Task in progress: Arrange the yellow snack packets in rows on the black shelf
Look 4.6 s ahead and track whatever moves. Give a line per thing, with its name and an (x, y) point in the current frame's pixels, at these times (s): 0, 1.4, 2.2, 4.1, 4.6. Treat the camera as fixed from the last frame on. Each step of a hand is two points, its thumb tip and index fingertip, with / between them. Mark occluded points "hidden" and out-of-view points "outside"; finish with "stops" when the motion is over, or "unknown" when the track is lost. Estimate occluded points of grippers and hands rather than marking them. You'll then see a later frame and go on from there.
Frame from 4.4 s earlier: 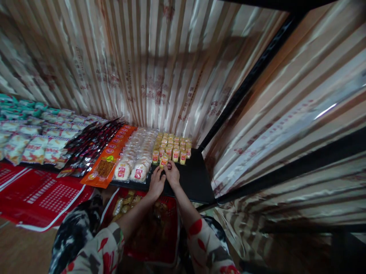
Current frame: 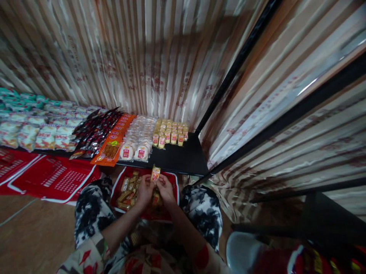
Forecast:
yellow snack packet with red label: (156, 174) (169, 141) stops
yellow snack packet with red label: hidden hidden hidden (152, 182) (159, 166)
left hand: (152, 181)/(151, 178) (169, 148)/(170, 145) (165, 157)/(169, 154) (150, 186)/(148, 182) (155, 176)/(151, 172)
right hand: (156, 180)/(157, 176) (171, 145)/(171, 145) (173, 148)/(173, 146) (159, 177)/(159, 175) (158, 172)/(158, 169)

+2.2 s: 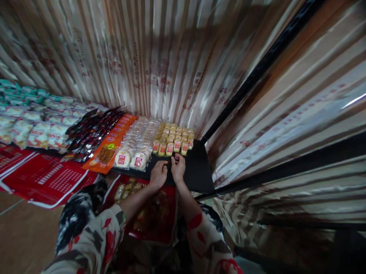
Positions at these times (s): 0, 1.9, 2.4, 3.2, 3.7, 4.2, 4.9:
yellow snack packet with red label: hidden (146, 197) (156, 179) (156, 152) stops
left hand: (164, 168)/(169, 164) (143, 202)/(141, 196) (149, 190)/(146, 185) (158, 165)/(157, 158) (159, 160)/(158, 155) (157, 163)/(158, 157) (147, 216)/(147, 217)
right hand: (174, 158)/(175, 155) (155, 194)/(156, 189) (154, 187)/(155, 183) (159, 158)/(160, 156) (159, 159)/(157, 154) (161, 161)/(157, 154) (152, 210)/(149, 208)

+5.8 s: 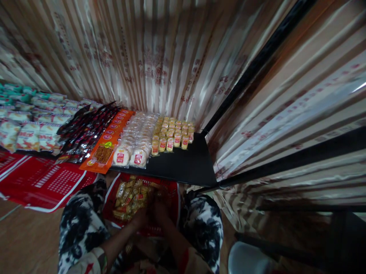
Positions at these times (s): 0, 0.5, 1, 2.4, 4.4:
yellow snack packet with red label: hidden hidden (158, 190) (163, 148) (162, 148)
left hand: (151, 216)/(155, 213) (150, 207)/(152, 205) (156, 195)/(154, 187) (161, 162)/(164, 155) (167, 215)/(170, 212)
right hand: (156, 205)/(153, 201) (162, 203)/(160, 202) (162, 199)/(163, 197) (165, 154)/(166, 153) unknown

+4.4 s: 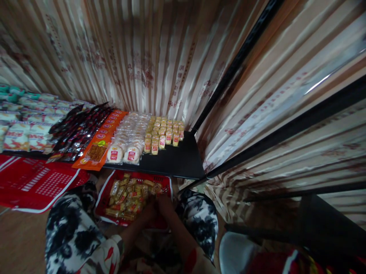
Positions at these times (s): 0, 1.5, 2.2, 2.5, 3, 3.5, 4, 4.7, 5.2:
yellow snack packet with red label: hidden (167, 152) (162, 146) stops
left hand: (160, 208)/(163, 205) (157, 161)/(161, 155) (156, 160)/(160, 150) (156, 160)/(160, 151) (159, 156)/(164, 149) stops

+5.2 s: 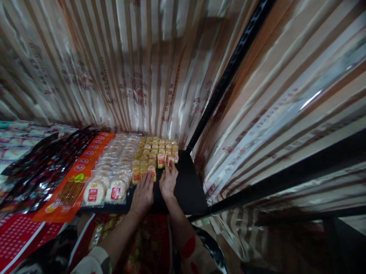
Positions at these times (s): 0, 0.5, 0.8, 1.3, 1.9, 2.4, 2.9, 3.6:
right hand: (166, 172)/(165, 162) (168, 167)/(171, 160) (168, 164)/(170, 161) (168, 164)/(170, 160) (176, 164)/(176, 161) (174, 164)/(174, 160) (160, 165)/(158, 158) (161, 164)/(159, 157)

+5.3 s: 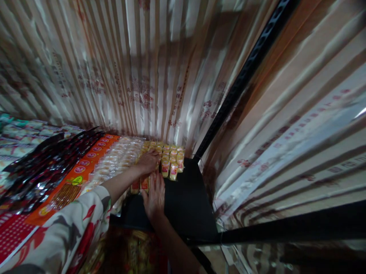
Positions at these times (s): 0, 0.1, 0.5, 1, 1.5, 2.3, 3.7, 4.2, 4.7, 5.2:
left hand: (156, 161)/(160, 161) (155, 161)/(158, 162) (153, 157)/(157, 156) (152, 159)/(152, 162) (154, 158)/(154, 160) (150, 158)/(158, 156) (158, 152)/(163, 151) unknown

